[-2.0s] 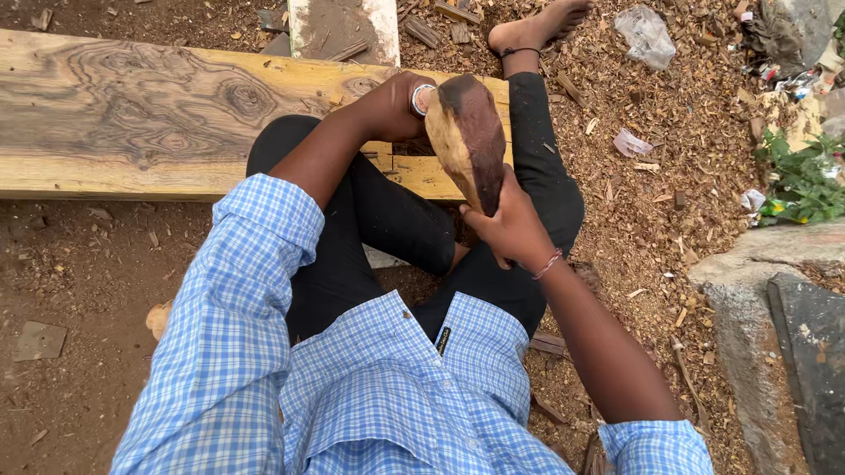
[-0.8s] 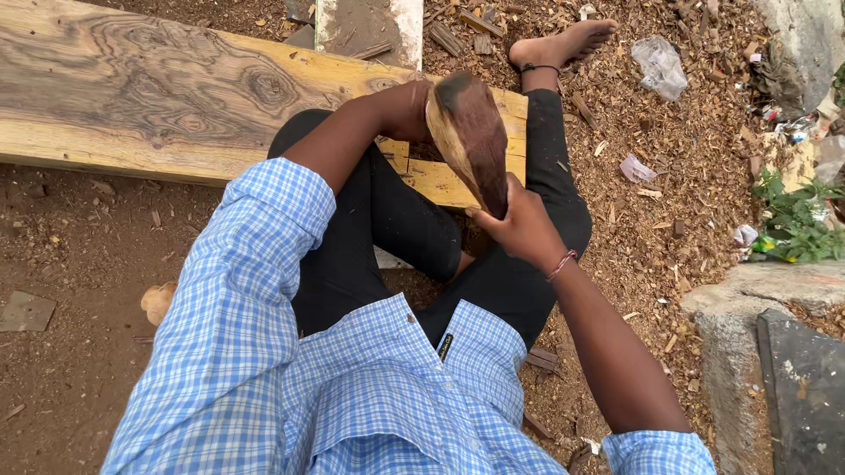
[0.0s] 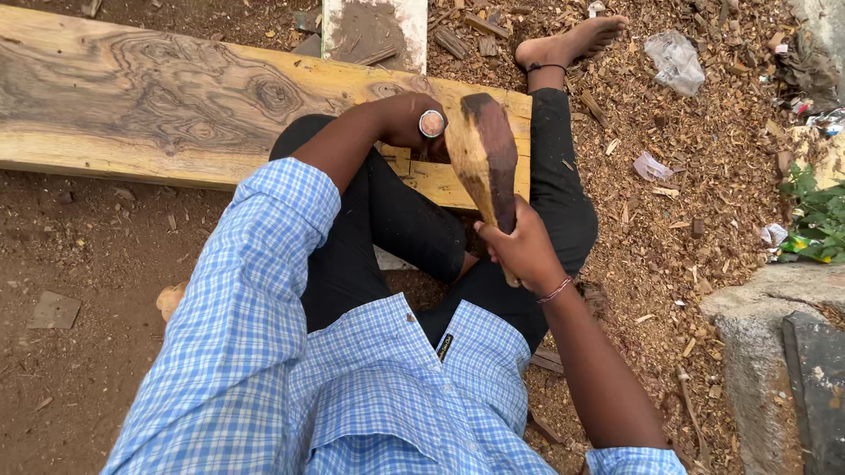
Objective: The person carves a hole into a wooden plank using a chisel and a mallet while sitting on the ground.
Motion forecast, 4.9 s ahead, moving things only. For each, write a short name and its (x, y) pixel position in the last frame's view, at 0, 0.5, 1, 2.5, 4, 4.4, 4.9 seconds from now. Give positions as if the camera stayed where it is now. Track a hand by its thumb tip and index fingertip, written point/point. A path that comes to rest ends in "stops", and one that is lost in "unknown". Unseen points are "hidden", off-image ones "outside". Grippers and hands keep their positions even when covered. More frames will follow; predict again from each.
wooden mallet: (486, 169) (534, 200) (527, 193) (703, 177) (739, 152) (520, 93) (478, 128)
chisel with wooden handle and blue rings: (432, 124) (452, 88) (450, 77) (471, 85) (425, 94) (424, 87) (401, 79)
left hand: (423, 154)/(432, 142) (454, 131)/(462, 115) (471, 96)/(466, 86) (485, 98)/(466, 97) (449, 105)/(437, 105) (443, 107)/(431, 107) (432, 108)/(423, 105)
right hand: (482, 231)/(493, 208) (508, 234)/(513, 230) (504, 226)/(508, 219) (633, 229)/(634, 183) (707, 100)/(743, 73) (504, 161)/(524, 129) (475, 188)/(502, 159)

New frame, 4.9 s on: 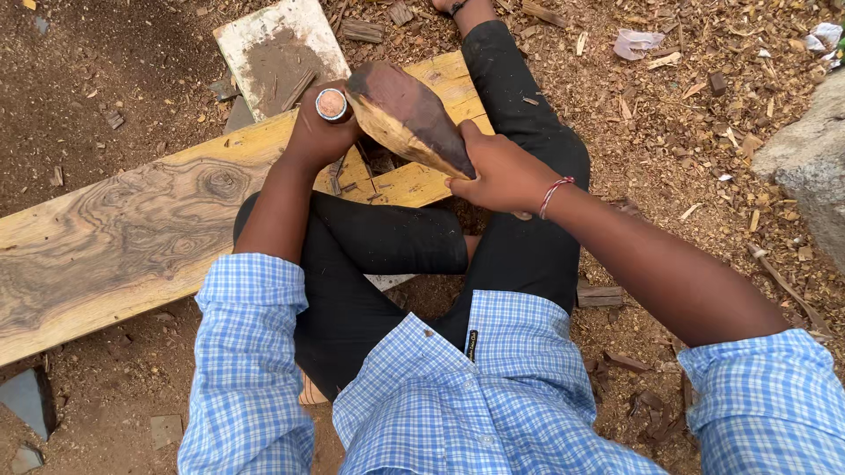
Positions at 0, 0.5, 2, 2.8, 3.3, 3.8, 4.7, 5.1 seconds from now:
wooden mallet: (416, 125) (447, 55) (637, 67) (775, 87) (678, 56) (471, 102) (715, 96) (445, 97)
chisel with wooden handle and blue rings: (331, 106) (361, 120) (409, 101) (385, 112) (384, 109) (380, 110) (366, 123) (368, 115)
left hand: (374, 117)/(364, 118) (395, 119)/(384, 118) (437, 107)/(415, 111) (415, 118)/(396, 125) (414, 118)/(395, 120) (410, 130)/(388, 130) (403, 139)/(380, 139) (399, 134)/(387, 126)
right hand: (440, 187)/(457, 141) (450, 137)/(480, 60) (589, 127)/(593, 105) (739, 91)/(696, 103) (609, 142)/(623, 104) (482, 171)/(485, 145) (617, 84)/(634, 10) (476, 188)/(476, 152)

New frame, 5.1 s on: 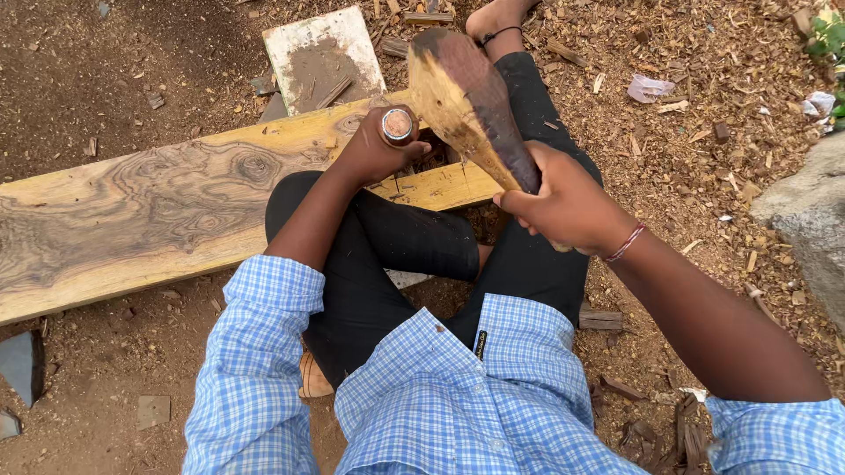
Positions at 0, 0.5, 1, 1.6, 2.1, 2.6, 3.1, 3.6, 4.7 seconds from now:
wooden mallet: (475, 116) (442, 149) (678, 52) (695, 46) (538, 117) (510, 196) (516, 193) (507, 198) (502, 166)
chisel with wooden handle and blue rings: (397, 127) (381, 137) (398, 144) (406, 147) (383, 141) (364, 100) (372, 101) (401, 133) (417, 169)
left hand: (424, 148)/(414, 139) (425, 156)/(412, 151) (427, 164)/(407, 159) (431, 171)/(414, 165) (411, 167)/(405, 144) (410, 90)/(397, 86) (416, 88)/(398, 93) (441, 131)/(421, 136) (442, 185)/(428, 178)
right hand: (496, 204)/(498, 170) (475, 214)/(483, 172) (530, 151)/(557, 102) (534, 143)/(555, 99) (537, 210)/(536, 172) (500, 232)/(496, 237) (497, 239)/(492, 243) (487, 239)/(482, 235) (508, 227)/(514, 190)

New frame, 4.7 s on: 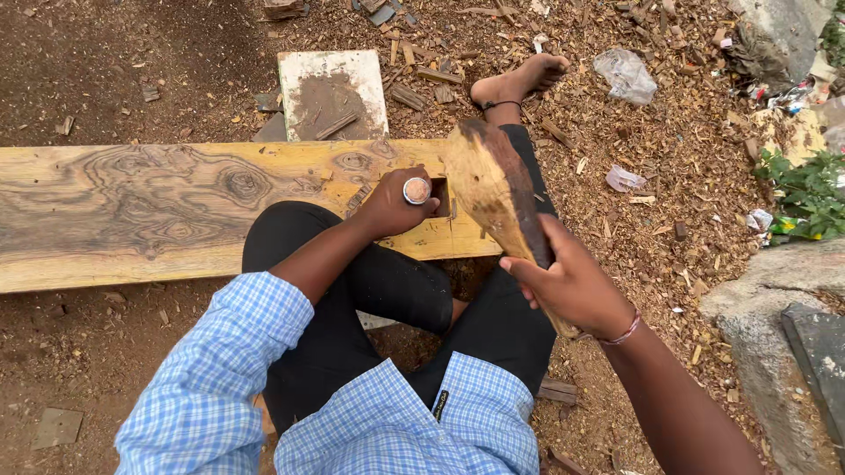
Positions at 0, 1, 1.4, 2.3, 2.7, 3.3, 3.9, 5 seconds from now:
wooden mallet: (502, 205) (500, 233) (503, 208) stops
chisel with wooden handle and blue rings: (416, 191) (365, 61) (385, 57) (480, 190) (473, 182) (465, 189) (461, 184) (457, 187)
left hand: (437, 210)/(425, 202) (411, 58)/(387, 62) (422, 56)/(403, 57) (406, 240)/(409, 242) (414, 221)/(417, 217) stops
right hand: (502, 266)/(511, 230) (479, 274)/(518, 241) (463, 246)/(516, 195) (464, 224)/(466, 227) (458, 221)/(462, 224) (452, 224)/(456, 228) (449, 220)/(451, 222) (446, 224)/(449, 226)

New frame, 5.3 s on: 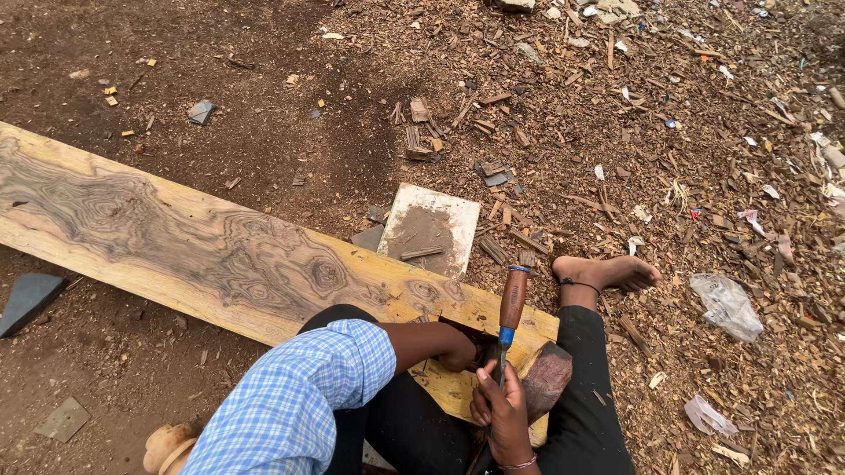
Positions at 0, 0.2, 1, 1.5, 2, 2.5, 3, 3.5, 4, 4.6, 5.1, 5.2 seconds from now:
left hand: (455, 364)/(451, 363) (452, 364)/(445, 362) (443, 349)/(445, 347) (439, 347)/(441, 346) (436, 346)/(437, 345) (442, 348)/(447, 344) (431, 349)/(439, 348) (440, 350)/(441, 348) (436, 351)/(442, 348) (440, 351)/(444, 350) (439, 353)/(450, 351) (442, 354)/(451, 350)

